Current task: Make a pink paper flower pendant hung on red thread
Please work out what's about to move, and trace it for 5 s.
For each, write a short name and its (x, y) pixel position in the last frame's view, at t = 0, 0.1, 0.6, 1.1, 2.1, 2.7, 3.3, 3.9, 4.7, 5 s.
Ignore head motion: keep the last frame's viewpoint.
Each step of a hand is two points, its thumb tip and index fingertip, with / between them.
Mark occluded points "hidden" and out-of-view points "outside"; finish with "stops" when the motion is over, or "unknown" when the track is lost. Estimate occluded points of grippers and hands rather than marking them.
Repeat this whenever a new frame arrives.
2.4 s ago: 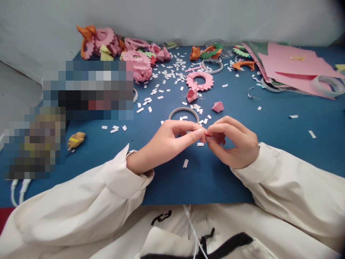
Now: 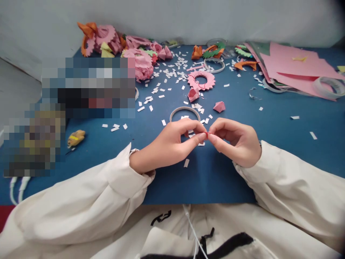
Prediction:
left hand: (207, 135)/(206, 141) (208, 133)/(206, 138) (206, 131)/(205, 136) (207, 133)/(206, 140) (204, 132)/(203, 140) (204, 138)/(202, 146) (204, 137)/(207, 141) (202, 136)/(204, 144) (196, 126)/(196, 134) (198, 128)/(198, 137)
right hand: (209, 138)/(209, 138) (212, 134)/(211, 133) (211, 134)/(209, 131) (211, 135)/(206, 132) (209, 138)/(211, 129) (212, 135)/(211, 133) (212, 135)/(210, 134) (211, 135)/(206, 133) (213, 135)/(212, 135) (212, 136)/(212, 136)

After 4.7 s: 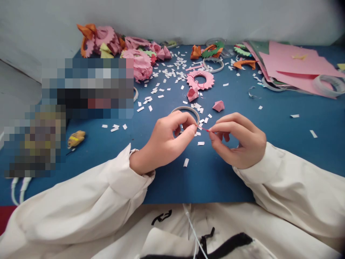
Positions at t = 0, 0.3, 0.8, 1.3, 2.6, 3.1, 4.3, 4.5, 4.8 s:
left hand: (195, 126)/(195, 133) (197, 128)/(197, 136) (193, 128)/(194, 134) (196, 129)/(198, 133) (201, 138)/(198, 147) (203, 137)/(182, 147) (203, 138)/(184, 153) (200, 134)/(183, 147) (200, 139)/(189, 147)
right hand: (212, 134)/(211, 135) (211, 135)/(211, 135) (211, 136)/(211, 138) (212, 135)/(211, 136) (209, 134)/(207, 129) (208, 137)/(204, 140) (205, 146)/(205, 148) (206, 147)/(206, 152) (202, 150)/(205, 153)

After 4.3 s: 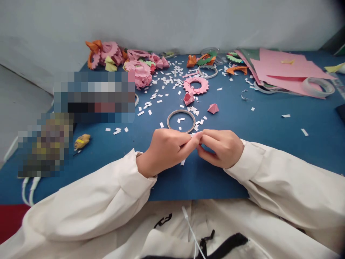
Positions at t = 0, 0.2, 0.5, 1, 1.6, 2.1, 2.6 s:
left hand: (197, 137)/(180, 152) (194, 134)/(180, 147) (194, 138)/(185, 147) (191, 128)/(177, 139) (142, 87)/(131, 76) (57, 84)/(34, 83) unknown

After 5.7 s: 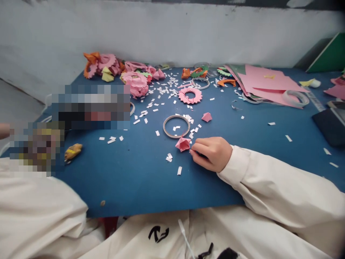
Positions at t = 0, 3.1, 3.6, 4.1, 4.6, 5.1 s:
right hand: (192, 152)/(195, 155) (196, 146)/(194, 147) (196, 147)/(194, 148) (199, 142)/(198, 143) (201, 142)/(197, 140) (203, 141)/(199, 140)

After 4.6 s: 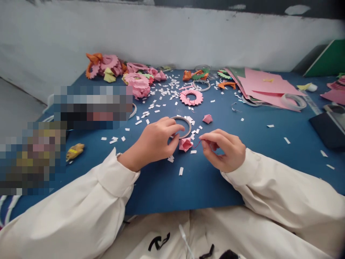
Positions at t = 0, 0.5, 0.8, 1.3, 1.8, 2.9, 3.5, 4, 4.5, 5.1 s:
red thread: (197, 143) (198, 139) (197, 146) (190, 145) (188, 147) hidden hidden hidden hidden hidden
thin bent metal wire: (234, 109) (234, 109) (234, 109) (234, 109) (234, 109) (234, 109) (234, 109) hidden hidden (195, 143)
left hand: (180, 136)/(185, 131) (191, 141)/(195, 142) (189, 143)/(191, 143) (186, 145)/(191, 146) (185, 146)/(189, 147) (180, 146)/(195, 143) (183, 146)/(196, 143) (183, 145)/(194, 143) (183, 144)/(195, 142) (177, 140)/(192, 137)
right hand: (204, 144)/(200, 142) (205, 142)/(202, 142) (205, 148)/(205, 151) (194, 153)/(192, 148) (194, 155)/(189, 151) (194, 155)/(191, 152) (197, 155)/(193, 150) (228, 103)/(232, 105) (225, 105)/(226, 108) (202, 145)/(202, 147)

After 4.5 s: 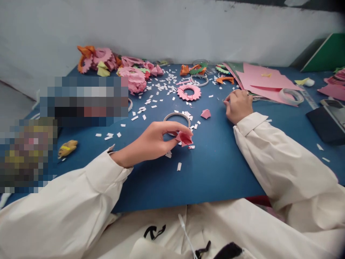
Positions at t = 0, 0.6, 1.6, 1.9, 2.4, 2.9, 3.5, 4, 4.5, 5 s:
thin bent metal wire: hidden (191, 135) (193, 137) (194, 138) (193, 141) (195, 138) (194, 138) (192, 139) (190, 144) (197, 132)
left hand: (181, 139)/(193, 136) (175, 135)/(190, 132) (181, 136)/(193, 135) (180, 136)/(194, 135) (180, 136)/(192, 132) (181, 136)/(193, 132) (183, 138)/(197, 138) (185, 136)/(191, 130) (179, 136)/(190, 132) (171, 136)/(182, 136)
right hand: (224, 99)/(225, 103) (200, 139)/(200, 142) (198, 142)/(196, 145) (197, 144)/(195, 145) (197, 144)/(197, 149) (199, 143)/(198, 149) (196, 143)/(194, 145) (195, 142)/(195, 146) (199, 148)/(200, 155) (205, 141)/(207, 146)

